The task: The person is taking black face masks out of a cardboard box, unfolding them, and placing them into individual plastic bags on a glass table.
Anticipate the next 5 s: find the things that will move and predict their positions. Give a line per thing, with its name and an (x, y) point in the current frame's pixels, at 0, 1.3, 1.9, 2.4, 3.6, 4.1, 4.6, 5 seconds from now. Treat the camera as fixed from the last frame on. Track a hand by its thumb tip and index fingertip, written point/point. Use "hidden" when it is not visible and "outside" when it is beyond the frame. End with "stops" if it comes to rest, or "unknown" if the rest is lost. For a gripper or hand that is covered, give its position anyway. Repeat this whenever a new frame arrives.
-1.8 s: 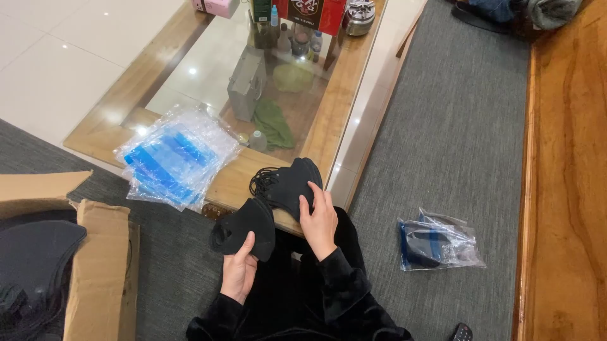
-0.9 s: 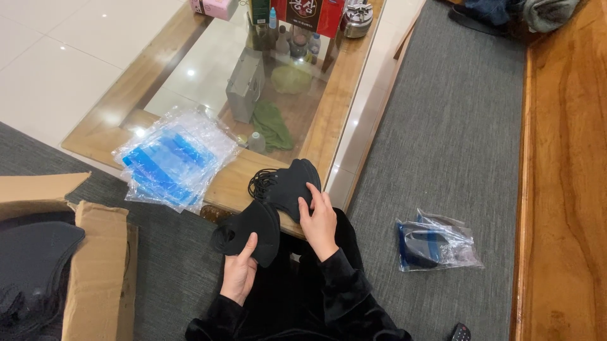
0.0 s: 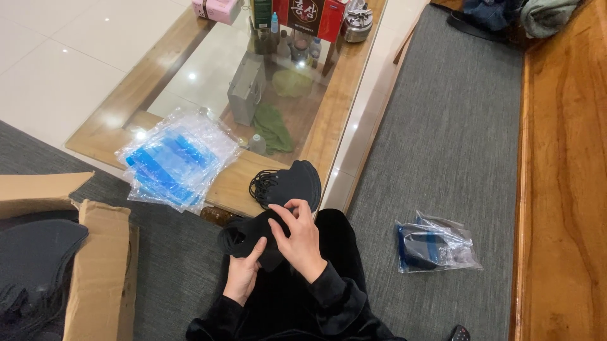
black face mask: (256, 236) (292, 189) (292, 190) (292, 189) (292, 188) (292, 188) hidden hidden
black face mask: hidden hidden hidden hidden (255, 235) (253, 227) (280, 194) (288, 192)
left hand: (262, 242)/(261, 229) (253, 240)/(253, 226) (252, 239)/(253, 227) (251, 239)/(253, 227) (262, 244)/(259, 229) (253, 239)/(253, 227) (251, 241)/(253, 228) (250, 240)/(249, 225)
right hand: (273, 224)/(271, 207) (305, 199)/(315, 186) (302, 202)/(309, 187) (302, 201)/(308, 186) (272, 223)/(269, 206) (264, 241)/(266, 228) (294, 202)/(299, 197) (301, 200)/(311, 186)

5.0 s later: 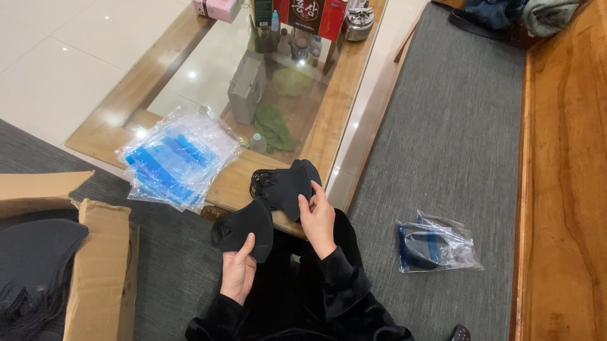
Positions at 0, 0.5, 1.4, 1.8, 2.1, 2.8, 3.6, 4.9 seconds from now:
bunch of black face masks: (244, 230) (245, 229) (250, 231) (252, 232) (253, 236) (247, 234) (263, 213) (267, 185)
black face mask: hidden hidden hidden hidden (257, 234) (253, 229) (293, 158) (307, 139)
left hand: (250, 239)/(249, 223) (250, 238)/(250, 223) (252, 239)/(260, 230) (256, 240)/(260, 229) (260, 242)/(260, 226) (250, 238)/(248, 258) (270, 220)/(263, 209) (270, 188)/(264, 182)
right hand: (301, 199)/(311, 184) (301, 200)/(312, 181) (301, 200)/(309, 184) (292, 206)/(296, 188) (274, 220)/(274, 202) (265, 246)/(268, 232) (309, 166)/(317, 159) (322, 149)/(322, 137)

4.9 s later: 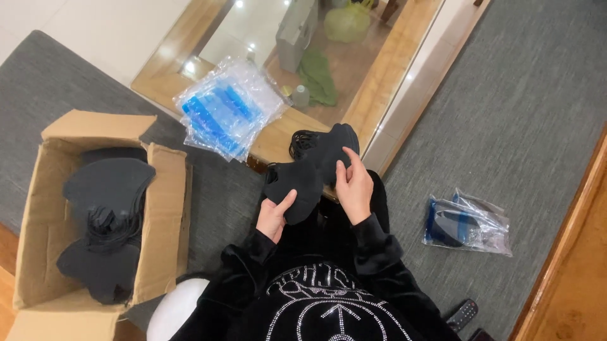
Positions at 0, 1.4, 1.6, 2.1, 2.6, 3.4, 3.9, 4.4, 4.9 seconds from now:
bunch of black face masks: (293, 189) (256, 199) (262, 198) (271, 199) (278, 197) (280, 198) (282, 200) (281, 206) (271, 202)
black face mask: (295, 189) (312, 162) stops
left hand: (296, 194)/(291, 184) (259, 209)/(263, 204) (265, 208)/(267, 202) (274, 209)/(279, 207) (278, 205)/(290, 206) (281, 208)/(290, 208) (283, 210)/(292, 209) (289, 214)/(294, 211) (277, 208)/(281, 210)
right hand: (344, 164)/(344, 151) (326, 174)/(328, 174) (330, 172)/(337, 166) (324, 182)/(336, 161) (322, 183)/(327, 162) (322, 183)/(327, 162) (313, 178)/(312, 165) (300, 190)/(298, 183) (293, 202)/(290, 194)

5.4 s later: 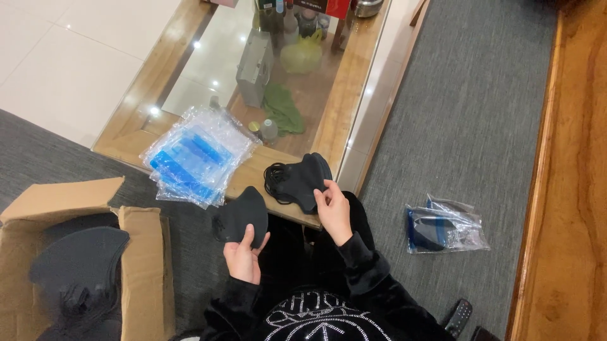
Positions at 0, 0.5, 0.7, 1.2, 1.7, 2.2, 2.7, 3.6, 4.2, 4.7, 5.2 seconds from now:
bunch of black face masks: (242, 217) (261, 217) (261, 218) (263, 218) (266, 218) (270, 221) (272, 227) (271, 226) (271, 224) (272, 229) (263, 223)
left hand: (248, 227)/(254, 225) (264, 228)/(271, 225) (265, 229)/(273, 225) (268, 229)/(276, 225) (269, 232)/(274, 227) (275, 233)/(279, 230) (281, 238)/(283, 233) (278, 236)/(279, 233) (274, 232)/(277, 240) (282, 236)/(284, 237) (269, 230)/(272, 227)
right hand: (317, 193)/(323, 184) (311, 197)/(314, 179) (310, 197)/(314, 179) (311, 197)/(314, 179) (311, 197)/(314, 180) (302, 197)/(300, 186) (290, 209)/(287, 193) (291, 211)/(291, 198) (287, 216)/(290, 189) (289, 211)/(288, 207) (286, 221)/(284, 211)

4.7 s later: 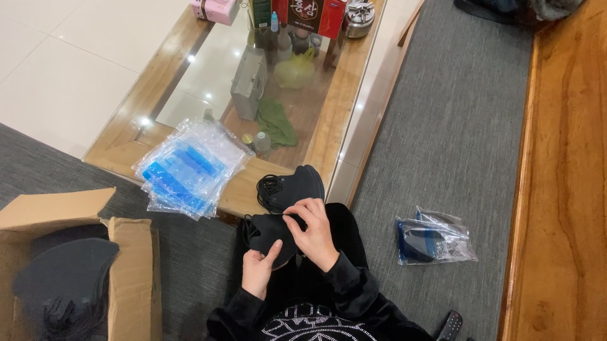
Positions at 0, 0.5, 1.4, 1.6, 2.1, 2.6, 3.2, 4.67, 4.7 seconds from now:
bunch of black face masks: (268, 238) (259, 231) (252, 228) (253, 228) (258, 228) (262, 230) (270, 237) (235, 227) (234, 227)
black face mask: (271, 235) (266, 222) (296, 194) (297, 194) (297, 194) (296, 193) (296, 193) hidden hidden
black face mask: hidden hidden hidden hidden hidden (262, 230) (272, 235) (292, 196) (292, 196)
left hand: (278, 245)/(280, 245) (266, 239)/(269, 236) (256, 238)/(260, 235) (256, 238)/(261, 235) (257, 239)/(262, 238) (261, 240)/(266, 235) (276, 247)/(278, 244) (240, 240)/(244, 237) (239, 240)/(243, 235)
right hand: (286, 219)/(286, 215) (283, 229)/(281, 219) (309, 205)/(313, 188) (309, 204)/(312, 188) (309, 205)/(312, 189) (308, 200)/(312, 186) (286, 217)/(284, 208) (307, 206)/(309, 201) (307, 206)/(311, 200)

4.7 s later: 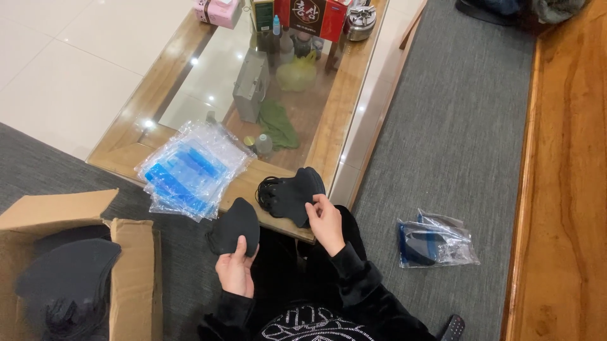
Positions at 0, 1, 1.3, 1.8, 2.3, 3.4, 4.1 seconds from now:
bunch of black face masks: (235, 228) (254, 228) (257, 229) (266, 234) (260, 237) (242, 229) (252, 230)
black face mask: (235, 228) (254, 228) (257, 229) (268, 232) (266, 228) (294, 194) (295, 196)
left hand: (239, 241)/(244, 236) (255, 241)/(260, 239) (258, 243)/(261, 238) (270, 246)/(269, 242) (267, 245)/(265, 241) (249, 240)/(249, 236) (256, 242)/(256, 246)
right hand: (308, 207)/(311, 201) (309, 209)/(311, 191) (309, 207)/(313, 191) (287, 220)/(286, 207) (282, 229)/(281, 220) (312, 201)/(319, 190) (308, 208)/(314, 189)

